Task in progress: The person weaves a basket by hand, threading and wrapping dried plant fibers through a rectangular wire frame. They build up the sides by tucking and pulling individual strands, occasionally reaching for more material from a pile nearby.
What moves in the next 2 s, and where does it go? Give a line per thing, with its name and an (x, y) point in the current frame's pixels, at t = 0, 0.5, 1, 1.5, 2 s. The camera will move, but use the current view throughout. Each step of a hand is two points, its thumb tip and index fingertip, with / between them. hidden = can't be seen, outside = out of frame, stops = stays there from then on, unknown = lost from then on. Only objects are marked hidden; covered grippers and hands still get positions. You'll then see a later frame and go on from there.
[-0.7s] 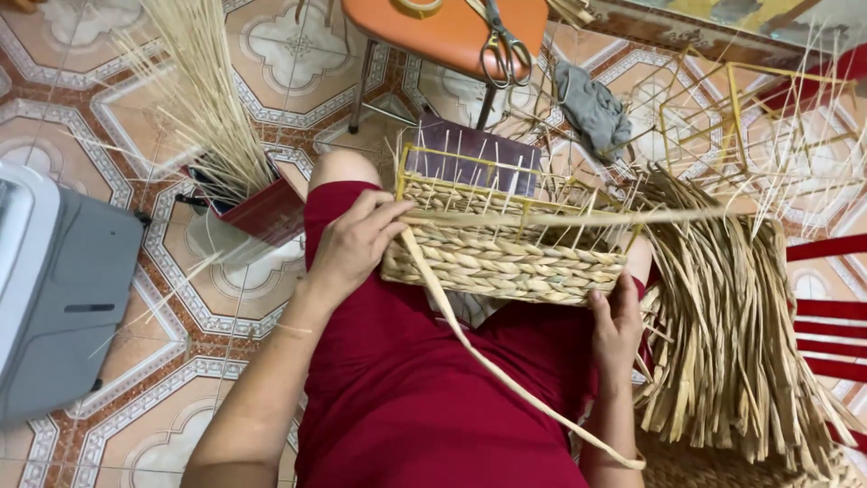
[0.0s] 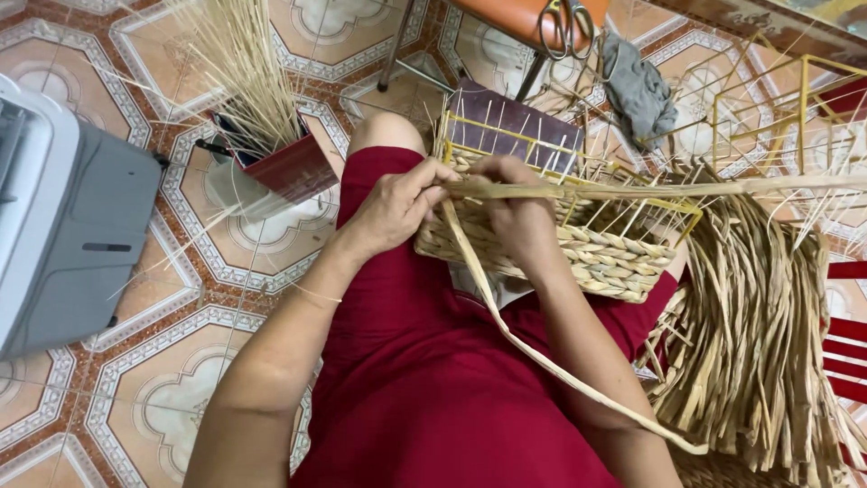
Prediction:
woven basket on yellow wire frame: (558, 225) (545, 213) (547, 214) stops
long curved dried fiber strand: (542, 361) (558, 354) (549, 352) (599, 222) (611, 222)
straight flat dried fiber strand: (648, 191) (629, 226) (583, 230) (622, 246) (518, 251)
left hand: (443, 189)/(452, 178) (467, 188)/(481, 181) (464, 171)/(469, 174) (482, 183)/(474, 184) (481, 173)/(479, 174)
right hand: (486, 184)/(480, 169) (516, 208)/(529, 185) (482, 272)/(468, 257) (530, 197)/(521, 175) (518, 209)/(509, 206)

